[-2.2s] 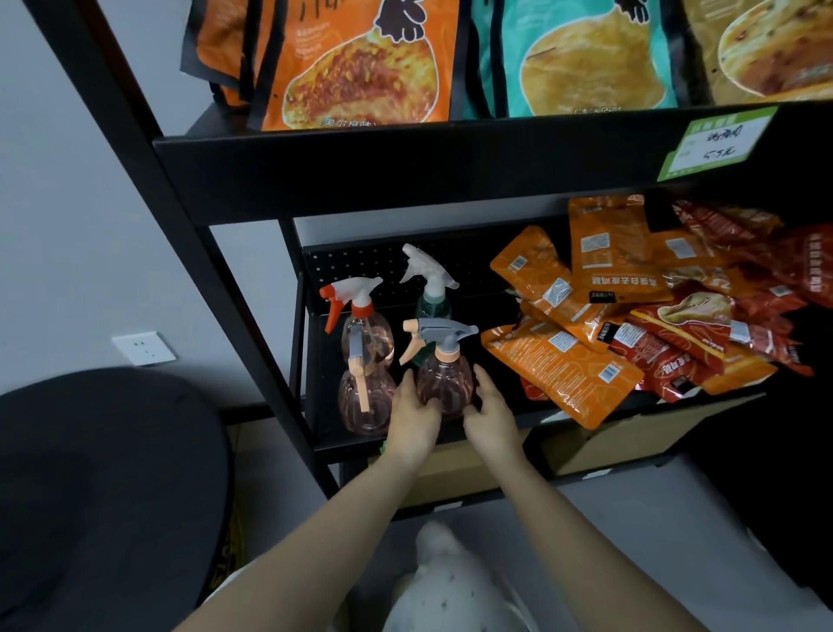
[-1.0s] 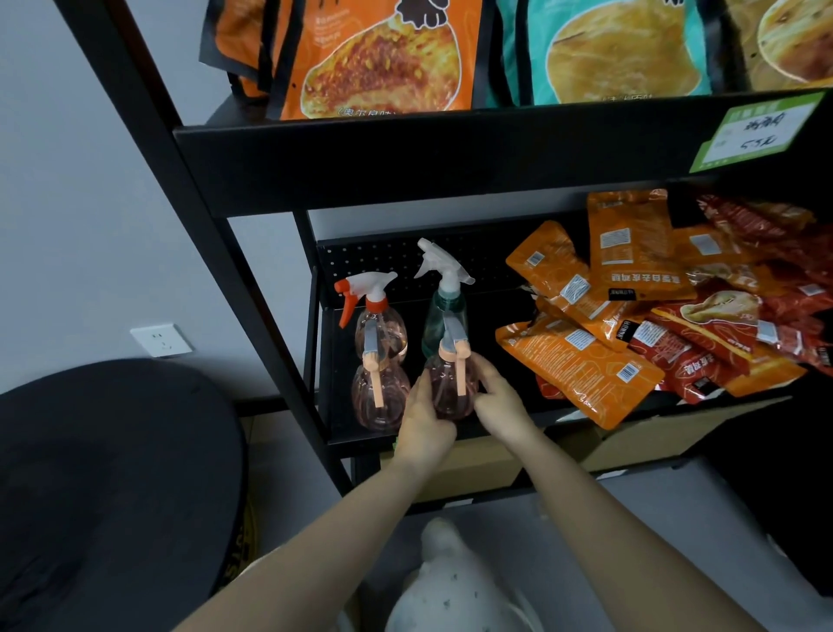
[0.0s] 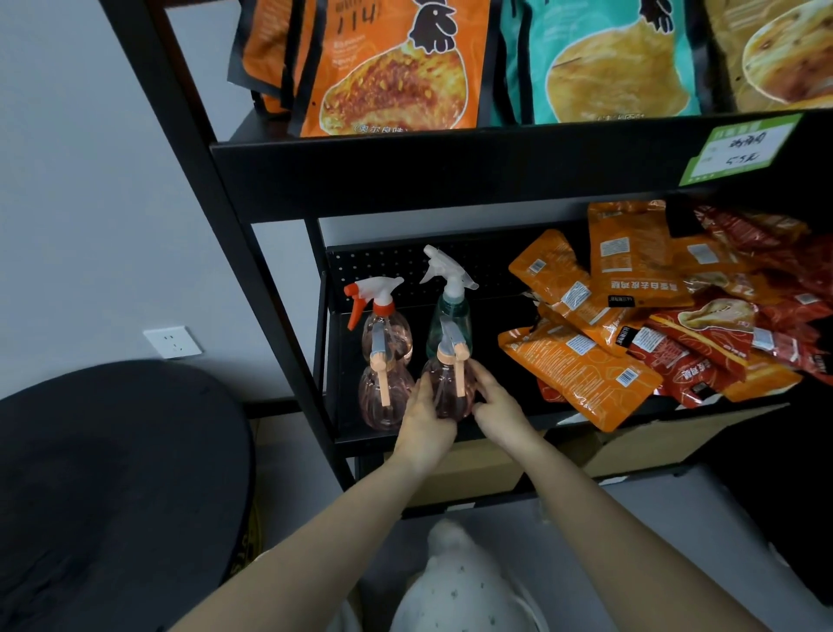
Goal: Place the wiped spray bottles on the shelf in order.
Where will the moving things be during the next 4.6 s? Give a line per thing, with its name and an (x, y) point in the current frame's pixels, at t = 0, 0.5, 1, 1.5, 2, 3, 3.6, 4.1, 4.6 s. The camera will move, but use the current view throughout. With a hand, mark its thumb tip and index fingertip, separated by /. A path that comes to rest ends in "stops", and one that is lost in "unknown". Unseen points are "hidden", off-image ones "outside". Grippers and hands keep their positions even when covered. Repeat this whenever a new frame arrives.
left hand: (452, 422)/(433, 370) (434, 430)/(446, 381) (359, 292)/(343, 262) (349, 294)/(357, 287) (361, 303)/(362, 292) (362, 292)/(374, 290) (395, 256)/(401, 247) (428, 245)/(426, 257) (416, 264)/(412, 266)
right hand: (468, 403)/(463, 355) (483, 389)/(476, 342) (416, 287)/(413, 278) (374, 278)/(382, 289) (371, 278)/(370, 305) (372, 276)/(368, 308) (476, 293)/(476, 307) (464, 311)/(458, 305) (453, 300)/(440, 300)

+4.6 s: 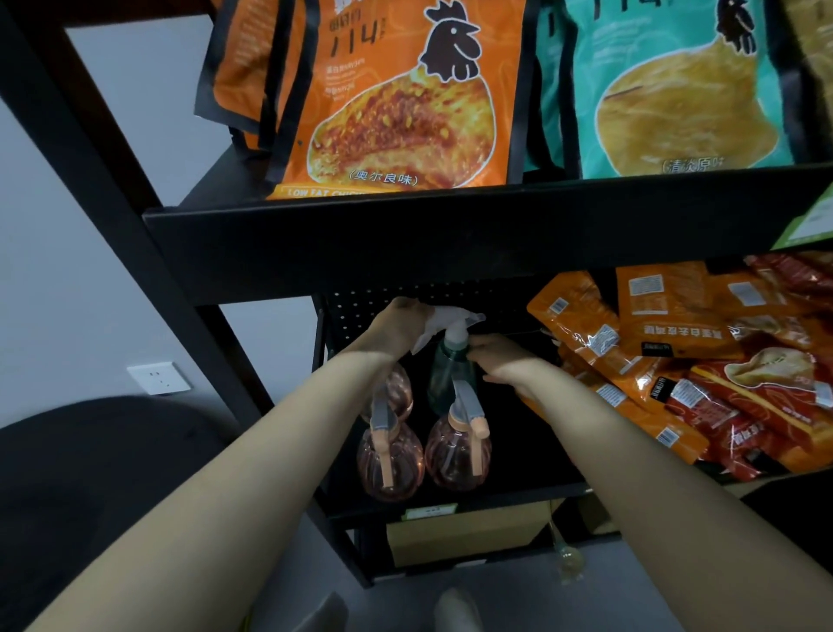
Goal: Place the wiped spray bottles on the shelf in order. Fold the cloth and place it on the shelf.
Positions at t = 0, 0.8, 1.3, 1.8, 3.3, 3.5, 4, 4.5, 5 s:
green spray bottle with white trigger: (452, 362) (439, 372) (441, 373) (445, 376) (436, 385) (436, 385) (436, 385) (436, 385) hidden
left hand: (424, 311)/(419, 310) (436, 317)/(445, 317) (445, 317)/(431, 315) (451, 336)/(406, 323) (397, 514)/(380, 377) (347, 558)/(327, 412) outside/(18, 596) outside outside
right hand: (466, 348)/(451, 346) (439, 358)/(436, 348) (443, 356)/(437, 359) (453, 368)/(442, 363) (488, 464)/(498, 359) (465, 534)/(472, 404) outside/(171, 572) outside outside

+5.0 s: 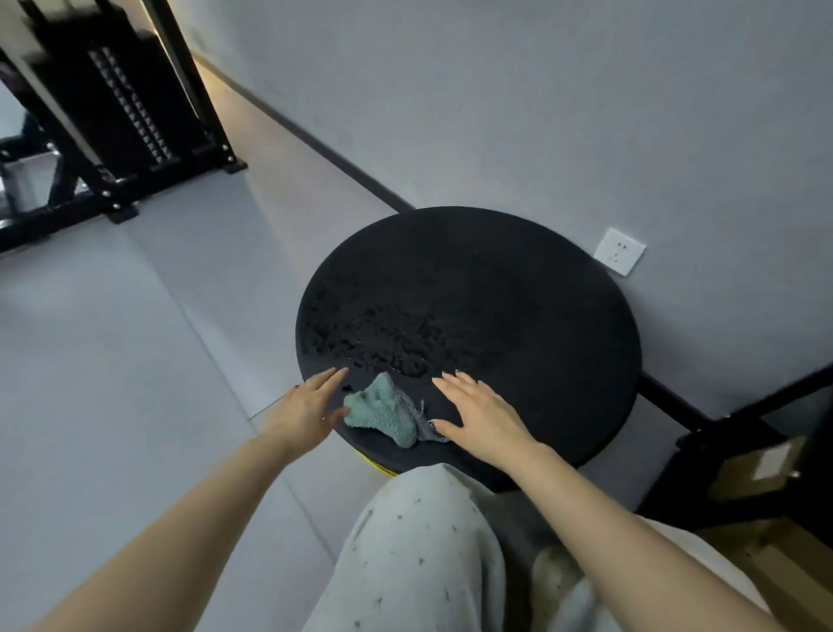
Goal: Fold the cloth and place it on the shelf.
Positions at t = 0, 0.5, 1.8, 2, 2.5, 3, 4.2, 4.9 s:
green cleaning cloth: (388, 410) (384, 416) (428, 393) (432, 401) (427, 382) (417, 386) (536, 406) outside
left hand: (349, 403)/(344, 361) (360, 411)/(357, 398) (377, 392)/(365, 391) (366, 412)/(370, 413) (421, 352)/(424, 361) (418, 371)/(415, 380) (523, 382)/(532, 381) outside
right hand: (431, 415)/(433, 368) (388, 387)/(374, 363) (474, 361)/(463, 358) (484, 370)/(474, 365) (438, 359)/(439, 373) (428, 390)/(420, 369) (568, 406)/(562, 390) outside

